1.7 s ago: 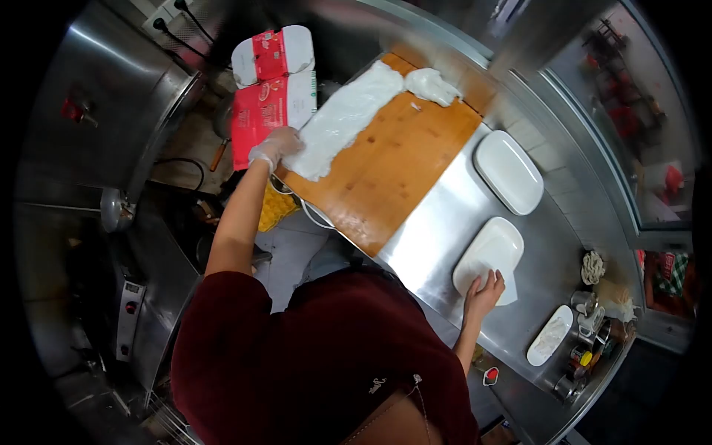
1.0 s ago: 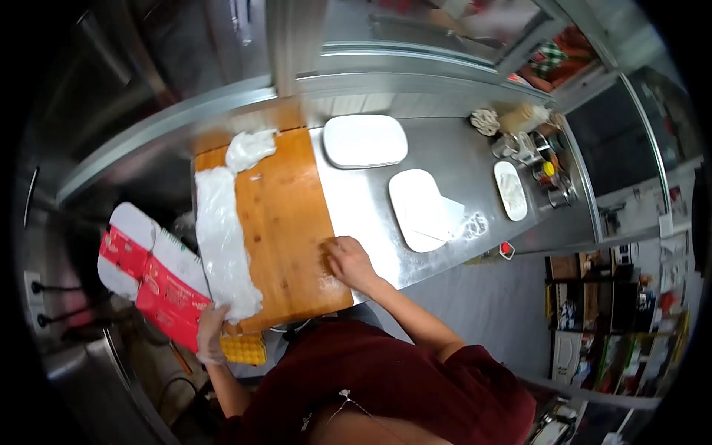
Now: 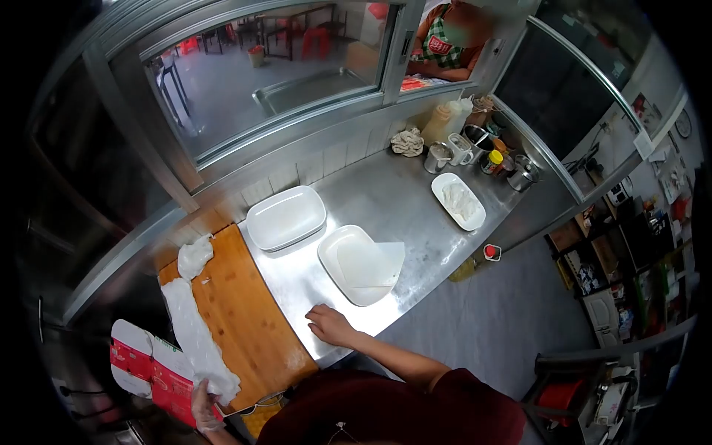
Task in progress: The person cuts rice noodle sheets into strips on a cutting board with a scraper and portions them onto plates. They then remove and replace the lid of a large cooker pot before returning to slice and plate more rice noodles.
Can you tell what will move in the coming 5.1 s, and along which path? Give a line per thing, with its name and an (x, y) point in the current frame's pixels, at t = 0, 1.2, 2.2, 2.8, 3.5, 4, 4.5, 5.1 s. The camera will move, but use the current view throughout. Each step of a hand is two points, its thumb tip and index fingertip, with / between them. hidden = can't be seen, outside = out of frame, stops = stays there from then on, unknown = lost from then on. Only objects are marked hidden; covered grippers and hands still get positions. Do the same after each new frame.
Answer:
white plastic scraper: (373, 265) (373, 265) (373, 265) (373, 265) (367, 265) (372, 259) (358, 239) (286, 281)
white rice noodle sheet: (197, 339) (191, 334) (171, 303) (237, 312) (253, 322) stops
left hand: (203, 379)/(207, 378) (178, 357)/(186, 354) (136, 288)/(147, 278) (200, 272)/(211, 266) (245, 352)/(232, 341) (252, 354)/(239, 344) (238, 344)/(226, 334) (222, 266)/(214, 253)
right hand: (311, 325)/(309, 318) (199, 357)/(188, 348) (144, 332)/(133, 330) (243, 369)/(225, 361) (373, 286)/(371, 261) (372, 291)/(366, 250) (374, 252)/(361, 238) (307, 288)/(294, 279)

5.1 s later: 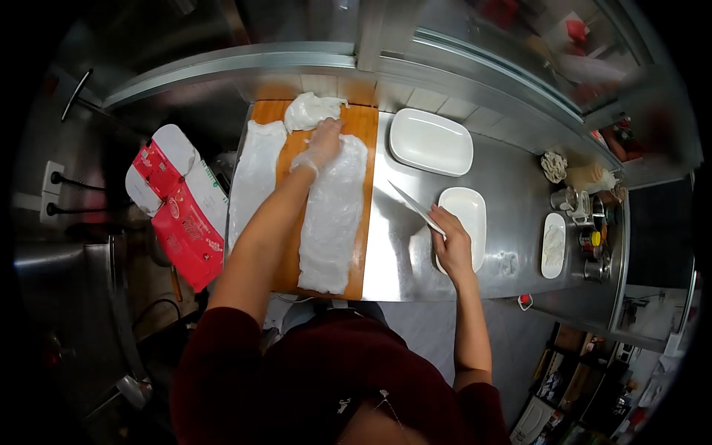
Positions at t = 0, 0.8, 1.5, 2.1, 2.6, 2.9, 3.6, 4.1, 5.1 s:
white plastic scraper: (418, 208) (318, 134) (312, 137) (310, 124) (318, 132) (317, 135) (318, 153) (321, 175) (306, 180)
left hand: (340, 140)/(341, 121) (319, 193)/(318, 178) (317, 194)/(318, 181) (319, 195)/(319, 184) (318, 193)/(319, 182) (317, 194)/(319, 183) (318, 196)/(321, 186) (319, 197)/(321, 187) (303, 213)/(304, 204)
right hand: (435, 229)/(431, 214) (343, 144)/(334, 140) (343, 148)/(332, 143) (341, 132)/(334, 125) (338, 134)/(339, 134) (343, 135)/(340, 131) (343, 161)/(335, 158) (341, 179)/(335, 175) (339, 183)/(328, 177)

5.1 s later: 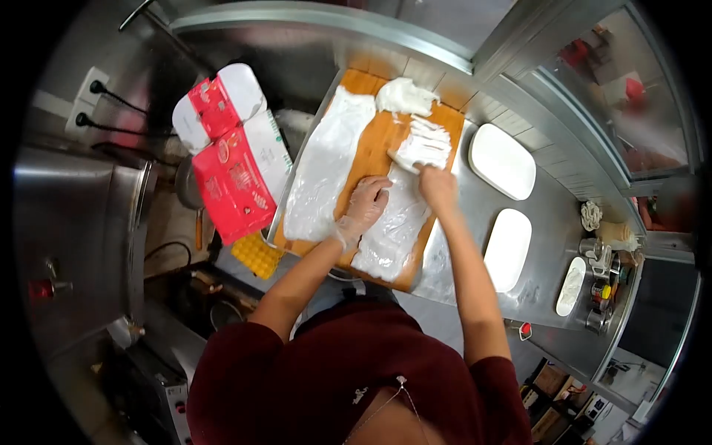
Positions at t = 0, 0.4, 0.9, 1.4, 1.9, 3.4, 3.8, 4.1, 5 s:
white plastic scraper: (411, 165) (406, 175) (404, 183) (390, 201) (391, 211) (379, 246) (380, 241) (381, 245) (368, 274)
left hand: (382, 194)/(386, 186) (376, 203)/(381, 196) (377, 203)/(380, 197) (373, 227)/(375, 214) (373, 247)/(374, 234) (376, 280)/(379, 273) (378, 284)/(382, 277) (379, 286)/(383, 278) (370, 290)/(376, 282)
right hand: (426, 176)/(415, 167) (421, 186)/(411, 179) (420, 197)/(413, 191) (406, 215)/(396, 207) (407, 225)/(403, 219) (398, 257)/(392, 250) (393, 259)/(389, 251) (391, 262)/(389, 253) (382, 287)/(380, 283)

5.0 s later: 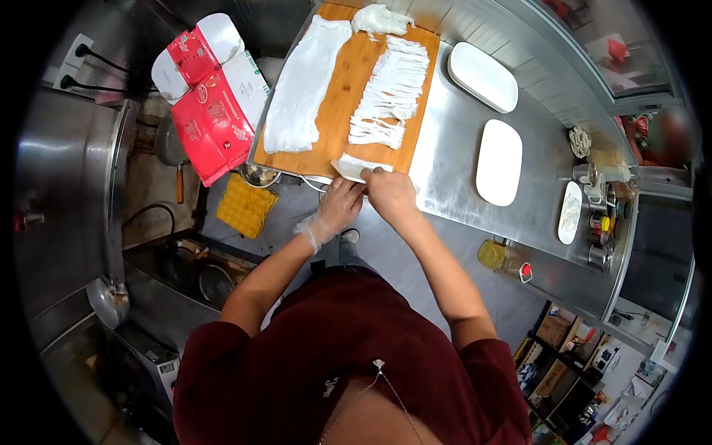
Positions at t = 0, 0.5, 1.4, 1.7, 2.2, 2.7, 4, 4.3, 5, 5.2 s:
white plastic scraper: (356, 171) (355, 169) (364, 185) (374, 153) (420, 85) (404, 146) (528, 171) (531, 179) (537, 188) (539, 193)
white rice noodle sheet: (389, 98) (389, 98) (389, 98) (391, 91) (407, 58) (395, 75) (493, 159) (491, 162) (494, 168) (495, 168)
left hand: (359, 197)/(365, 184) (354, 198)/(362, 180) (332, 191)/(336, 181) (326, 156)/(330, 150) (390, 42)/(393, 34) (430, 48)/(422, 44) (511, 150)/(502, 151) (506, 159)/(495, 150) (499, 164)/(493, 141) (501, 159)/(494, 144)
right hand: (372, 184)/(370, 180) (368, 184)/(368, 176) (386, 200)/(383, 196) (383, 168)/(384, 167) (422, 98)/(419, 91) (421, 148)/(417, 149) (536, 168)/(529, 164) (538, 172)/(533, 170) (546, 184)/(540, 183) (547, 188)/(540, 187)

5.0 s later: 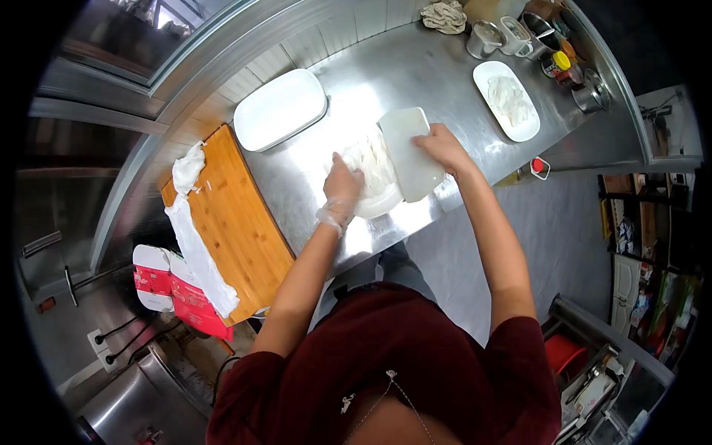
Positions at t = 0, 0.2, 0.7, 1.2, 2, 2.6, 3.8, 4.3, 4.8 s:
white plastic scraper: (411, 154) (416, 158) (389, 154) (388, 150) (423, 160) (457, 201) (485, 253) (524, 311) (539, 293)
white rice noodle sheet: (370, 165) (370, 166) (361, 170) (364, 170) (370, 177) (376, 178) (361, 171) (399, 183) (462, 138)
white oblong plate: (368, 172) (368, 172) (368, 172) (368, 172) (368, 172) (368, 172) (363, 173) (391, 177) (455, 134)
left hand: (358, 171)/(334, 156) (349, 169)/(336, 160) (344, 174)/(332, 165) (352, 167)/(341, 159) (353, 176)/(350, 162) (358, 181)/(359, 163) (365, 213)/(365, 218) (384, 218)/(385, 222) (444, 167)/(445, 170)
right hand: (415, 140)/(414, 141) (418, 145)/(415, 146) (386, 141)/(386, 138) (384, 140)/(381, 136) (430, 155)/(426, 153) (468, 200)/(464, 198) (496, 257)/(493, 251) (531, 319)/(531, 311) (547, 298)/(548, 294)

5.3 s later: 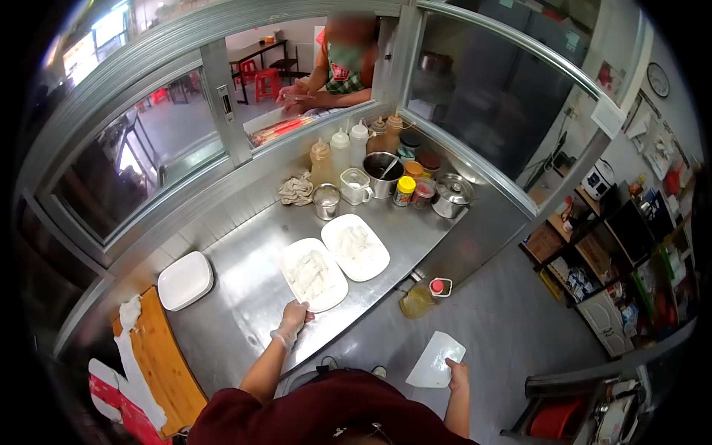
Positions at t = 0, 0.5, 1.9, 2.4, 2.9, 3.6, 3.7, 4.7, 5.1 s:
white plastic scraper: (435, 360) (450, 347) (442, 368) (437, 364) (437, 365) (436, 370) (436, 370) (442, 377) (451, 356)
white rice noodle sheet: (311, 274) (326, 268) stops
white oblong plate: (314, 275) (329, 269) stops
left hand: (307, 302)/(311, 305) (322, 296)/(324, 301) (296, 319)/(303, 321) (304, 312)/(310, 315) (299, 315)/(306, 317) (299, 316)/(305, 317) (299, 316)/(305, 317) (300, 316)/(307, 317) (305, 297)/(311, 298)
right hand: (446, 360)/(447, 356) (460, 345)/(459, 342) (443, 374)/(446, 373) (439, 370)/(442, 369) (438, 373)/(441, 372) (437, 375)/(442, 375) (436, 375)/(439, 374) (444, 375)/(445, 373) (457, 361)/(461, 359)

